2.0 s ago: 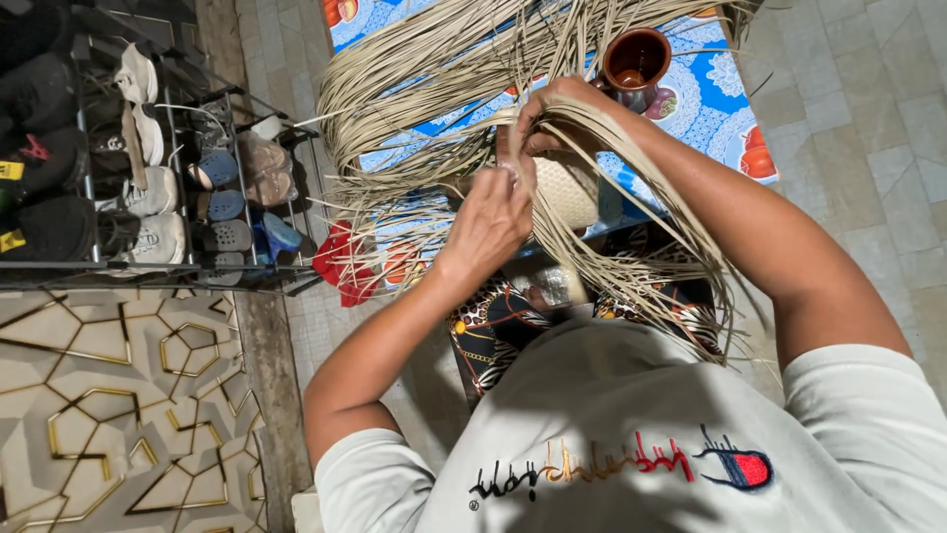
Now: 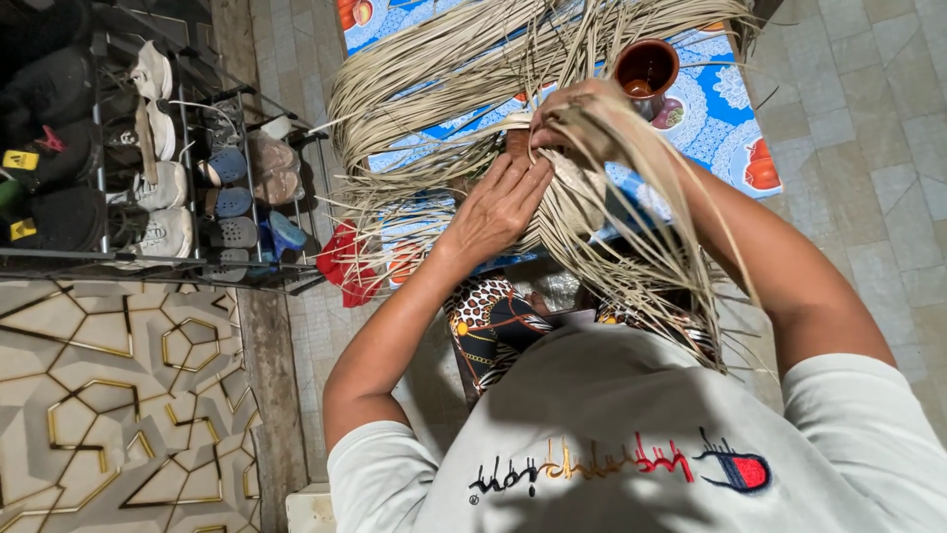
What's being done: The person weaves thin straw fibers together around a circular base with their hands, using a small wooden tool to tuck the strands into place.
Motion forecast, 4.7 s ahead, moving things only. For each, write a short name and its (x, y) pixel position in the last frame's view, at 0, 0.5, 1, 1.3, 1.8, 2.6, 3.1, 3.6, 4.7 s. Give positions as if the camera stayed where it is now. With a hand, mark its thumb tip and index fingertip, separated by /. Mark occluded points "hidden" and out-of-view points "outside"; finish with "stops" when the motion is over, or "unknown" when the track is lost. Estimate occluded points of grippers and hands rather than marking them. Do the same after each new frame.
left hand: (523, 193)/(551, 169) (531, 194)/(549, 173) (528, 198)/(548, 176) (525, 199)/(550, 178) (523, 186)/(548, 169) (536, 183)/(558, 167) (538, 181)/(556, 166) (542, 181)/(553, 166) (422, 95)/(391, 75)
right hand: (554, 112)/(537, 127) (580, 175)/(580, 158) (567, 156)/(568, 138) (556, 145)/(558, 143) (580, 152)/(577, 163) (579, 161)/(576, 155) (567, 138)/(569, 136) (572, 174)/(573, 143) (806, 229)/(843, 217)

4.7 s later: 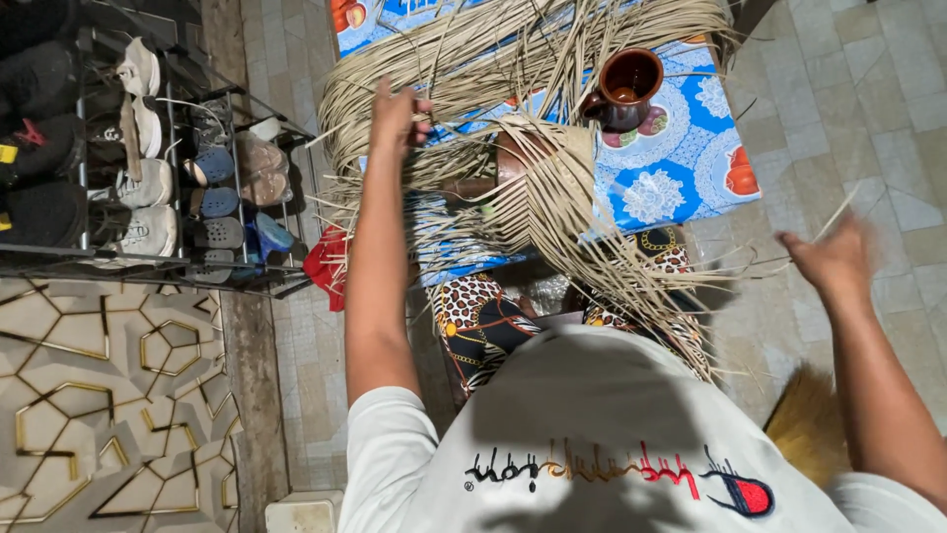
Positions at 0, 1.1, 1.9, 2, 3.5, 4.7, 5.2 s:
partly woven straw piece with long loose strands: (550, 184) (538, 184) (538, 181) (534, 182) (545, 180) (535, 177) (530, 176)
left hand: (413, 93)/(383, 73) (474, 179)/(473, 213) (478, 183)/(480, 217) (477, 186)/(484, 211) (504, 155)/(508, 152) (476, 183)/(481, 181) (474, 168)/(473, 191)
right hand: (781, 229)/(816, 218) (546, 148)/(547, 149) (539, 23)/(548, 45) (348, 24)/(349, 62) (559, 161)/(550, 137) (535, 175)/(524, 152) (490, 212)/(493, 166)

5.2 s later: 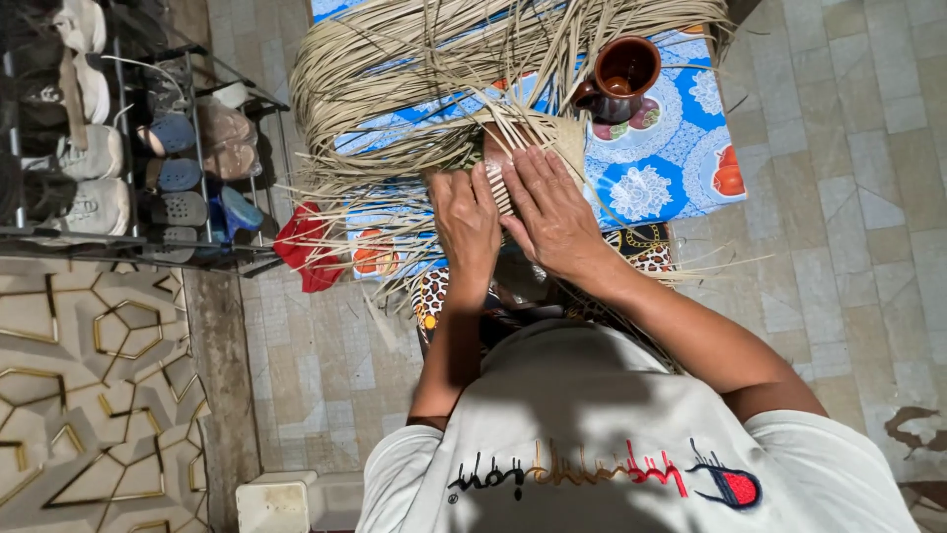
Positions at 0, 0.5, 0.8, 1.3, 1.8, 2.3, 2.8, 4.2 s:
partly woven straw piece with long loose strands: (536, 175) (531, 175) (538, 179) (540, 182) (547, 179) (543, 182) (545, 182) (551, 186)
left hand: (480, 167)/(476, 190) (467, 170)/(477, 204) (476, 176)/(482, 207) (480, 177)/(484, 208) (484, 176)/(488, 211) (482, 180)/(482, 213) (481, 180)/(483, 215) (488, 176)/(493, 212)
right hand: (496, 215)/(501, 167) (491, 217)/(492, 170) (591, 172)/(570, 140) (554, 194)/(536, 147) (564, 200)/(580, 132) (510, 100)/(519, 127) (570, 167)/(554, 76) (648, 176)/(654, 182)

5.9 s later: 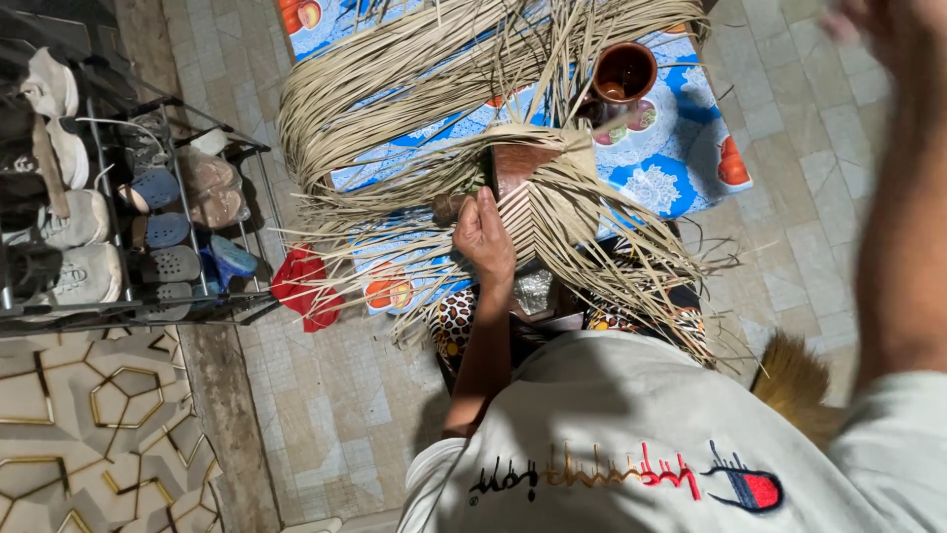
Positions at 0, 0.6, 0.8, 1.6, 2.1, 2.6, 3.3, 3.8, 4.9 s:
partly woven straw piece with long loose strands: (550, 197) (547, 194) (543, 192) (545, 192) (545, 195) (545, 194) (544, 192) (542, 196) (538, 182)
left hand: (486, 194)/(492, 228) (483, 195)/(489, 228) (482, 193)/(488, 227) (483, 189)/(484, 225) (482, 191)/(485, 227) (480, 190)/(474, 195) (532, 208)/(519, 176) (535, 206)/(528, 183) (524, 200)/(523, 166)
right hand: outside/(870, 26) (676, 157)/(673, 69) (619, 189)/(579, 96) (545, 160)/(538, 160) (531, 185)/(527, 179) (547, 177)/(525, 176) (546, 191)/(545, 177) (518, 143)/(520, 144) (520, 129)/(522, 125)

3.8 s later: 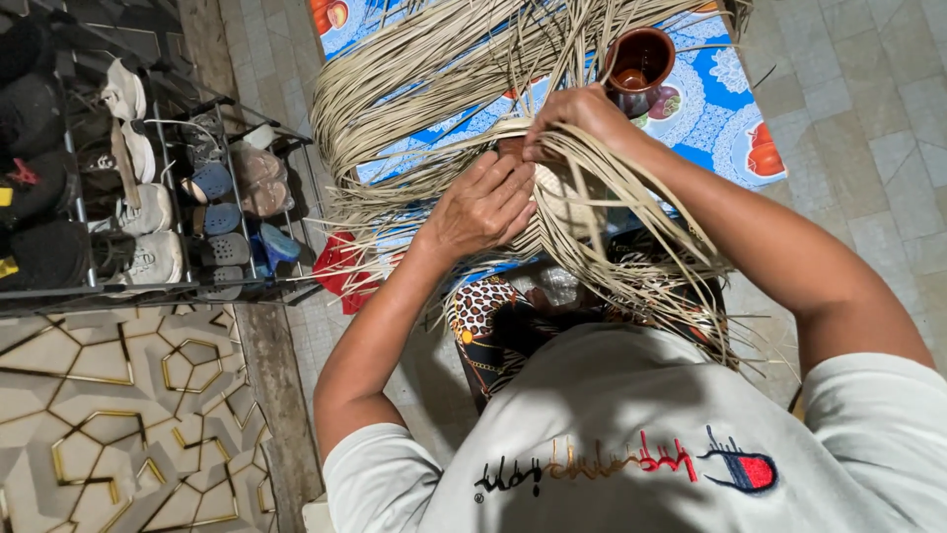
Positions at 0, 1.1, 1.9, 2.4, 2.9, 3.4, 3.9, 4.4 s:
partly woven straw piece with long loose strands: (552, 192) (550, 177) (548, 176) stops
left hand: (540, 204)/(534, 181) (529, 197)/(528, 164) (521, 193)/(524, 160) (526, 186)/(525, 157) (525, 187)/(525, 158) (531, 192)/(523, 157) stops
right hand: (531, 138)/(532, 139) (537, 122)/(540, 118) (542, 161)/(549, 150) (523, 133)/(538, 130) (536, 142)/(540, 130) (521, 141)/(528, 128) (522, 130)/(526, 119) (553, 161)/(556, 150)

